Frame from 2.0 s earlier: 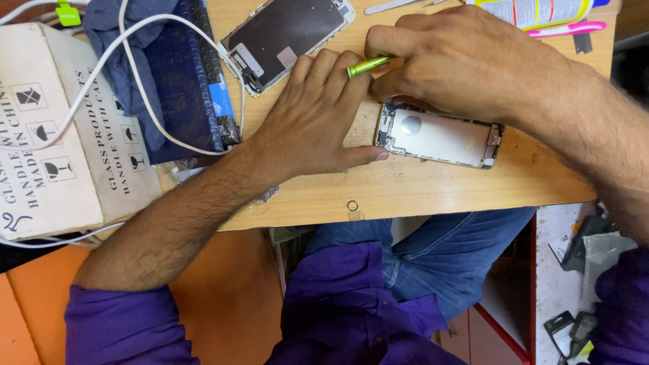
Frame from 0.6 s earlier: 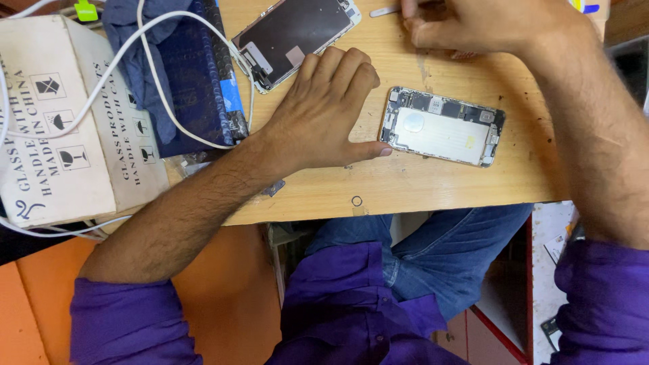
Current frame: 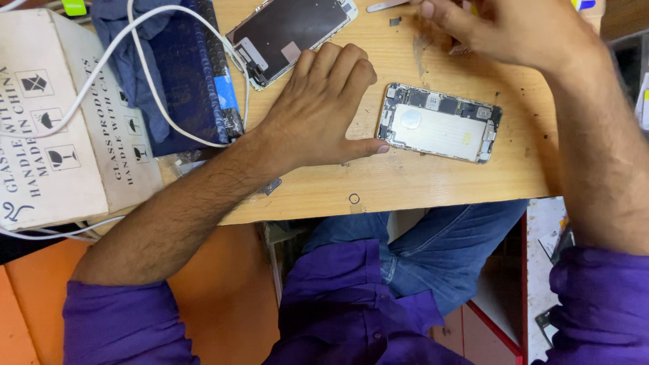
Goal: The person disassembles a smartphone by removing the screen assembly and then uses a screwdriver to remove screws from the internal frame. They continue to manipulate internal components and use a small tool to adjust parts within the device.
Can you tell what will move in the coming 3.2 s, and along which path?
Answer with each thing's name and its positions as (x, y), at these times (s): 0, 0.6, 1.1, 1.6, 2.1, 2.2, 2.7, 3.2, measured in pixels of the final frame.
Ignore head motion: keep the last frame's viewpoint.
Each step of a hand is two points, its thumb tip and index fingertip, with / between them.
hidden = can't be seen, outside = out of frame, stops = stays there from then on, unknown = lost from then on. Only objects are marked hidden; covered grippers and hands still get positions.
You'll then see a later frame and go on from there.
green precision screwdriver: hidden (444, 88) (436, 81) (438, 66) (448, 45) (462, 46) (434, 40) (425, 38)
right hand: (431, 14)/(432, 15) (422, 107)/(402, 90) (418, 102)/(394, 88) (424, 88)/(399, 87) (446, 68)/(415, 61) (459, 47)/(433, 34) (408, 63)/(432, 24) (405, 58)/(425, 18)

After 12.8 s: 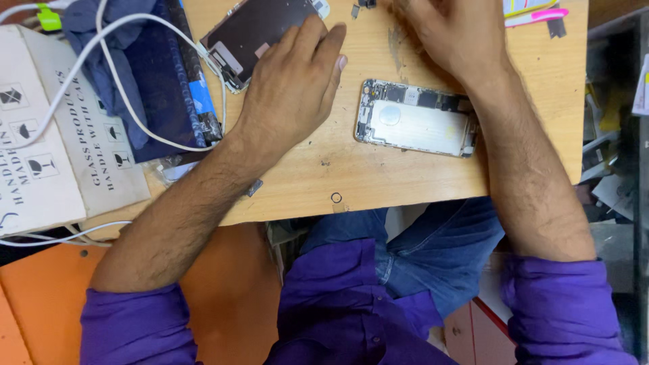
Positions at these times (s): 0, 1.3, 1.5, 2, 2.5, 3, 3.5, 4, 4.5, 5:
green precision screwdriver: hidden (469, 78) (470, 100) (439, 16) (470, 12) (413, 44) (396, 46) (376, 65) (373, 58) (378, 54)
opened smartphone body: (416, 119) (403, 131) (402, 130) (402, 133) (402, 133) (402, 133) (398, 133) (402, 139) (400, 132) (399, 133)
left hand: (343, 62)/(336, 28) (346, 116)/(361, 68) (347, 108)/(356, 84) (362, 118)/(364, 65) (360, 120)/(364, 64) (360, 121)/(357, 60) (367, 124)/(355, 60) (370, 126)/(353, 68) (367, 125)/(354, 76) (365, 124)/(355, 72)

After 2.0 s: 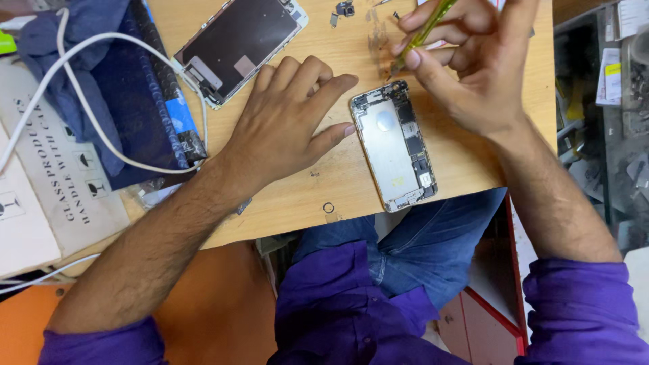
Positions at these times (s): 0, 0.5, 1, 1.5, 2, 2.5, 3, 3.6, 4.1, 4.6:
green precision screwdriver: (426, 30) (457, 27) (402, 62) (385, 64) (365, 83) (362, 76) (366, 70) (362, 66) (393, 51) (376, 67)
left hand: (352, 134)/(352, 81) (350, 135)/(352, 79) (350, 137)/(345, 76) (358, 140)/(342, 76) (361, 141)/(340, 83) (357, 139)/(342, 91) (355, 139)/(343, 88) (355, 139)/(343, 94) (354, 120)/(339, 96) (338, 107)/(331, 102)
right hand: (423, 52)/outside (431, 57)/outside (386, 83)/(428, 22) (371, 87)/(402, 34) (365, 94)/(361, 59) (363, 80)/(358, 52) (362, 77)/(357, 49) (356, 71)/(350, 32) (390, 59)/(422, 15) (375, 77)/(381, 33)

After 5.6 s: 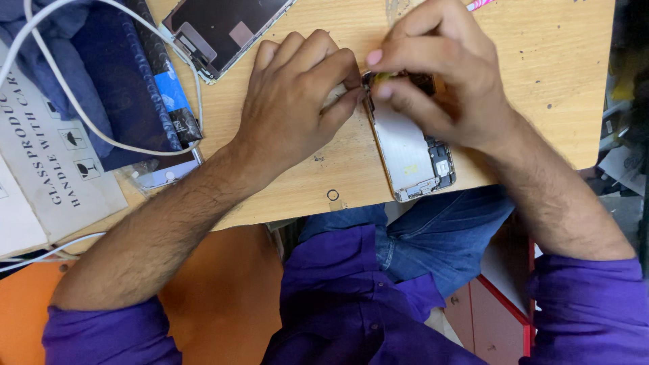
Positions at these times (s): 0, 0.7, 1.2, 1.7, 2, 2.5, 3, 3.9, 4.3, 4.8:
green precision screwdriver: (380, 77) (385, 69) (391, 62) (433, 26) (414, 31) (420, 30) (413, 34) (393, 67) (399, 57) (407, 50)
left hand: (359, 99)/(350, 81) (358, 98)/(351, 86) (358, 99)/(349, 88) (357, 91)/(350, 86) (363, 87)/(352, 81) (355, 93)/(347, 90) (360, 104)/(353, 98) (354, 103)/(356, 91) (353, 101)/(354, 91) (354, 104)/(353, 97)
right hand: (383, 82)/(381, 57) (385, 74)/(379, 38) (383, 77)/(388, 32) (426, 45)/outside (412, 52)/outside (412, 51)/(430, 1) (401, 56)/(425, 13) (391, 80)/(391, 51) (390, 71)/(388, 37) (388, 68)/(399, 30)

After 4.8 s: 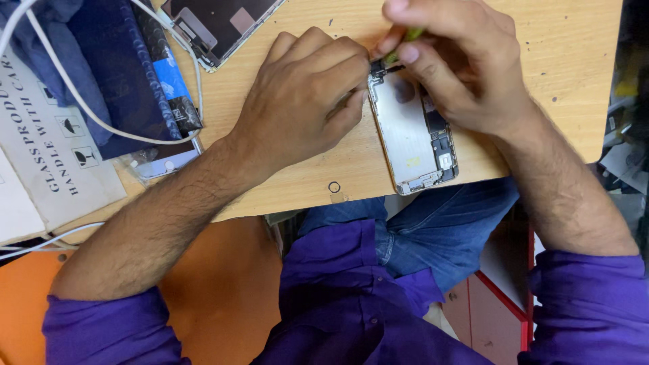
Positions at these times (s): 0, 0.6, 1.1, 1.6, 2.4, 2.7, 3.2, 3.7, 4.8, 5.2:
green precision screwdriver: (408, 40) (400, 39) (397, 41) outside (445, 40) (429, 42) (434, 35) (407, 50) (445, 38) (425, 39)
left hand: (354, 96)/(352, 88) (353, 96)/(349, 88) (354, 97)/(351, 88) (363, 95)/(360, 85) (364, 89)/(361, 80) (361, 93)/(358, 81) (361, 95)/(358, 80) (361, 95)/(361, 79) (361, 96)/(358, 85) (360, 96)/(357, 85)
right hand: (389, 58)/(400, 18) (396, 52)/(395, 9) (398, 48)/(397, 3) (429, 28)/outside (432, 52)/(420, 35) (406, 62)/(403, 45) (403, 67)/(402, 48) (388, 81)/(399, 56) (426, 73)/(437, 43) (418, 69)/(428, 46)

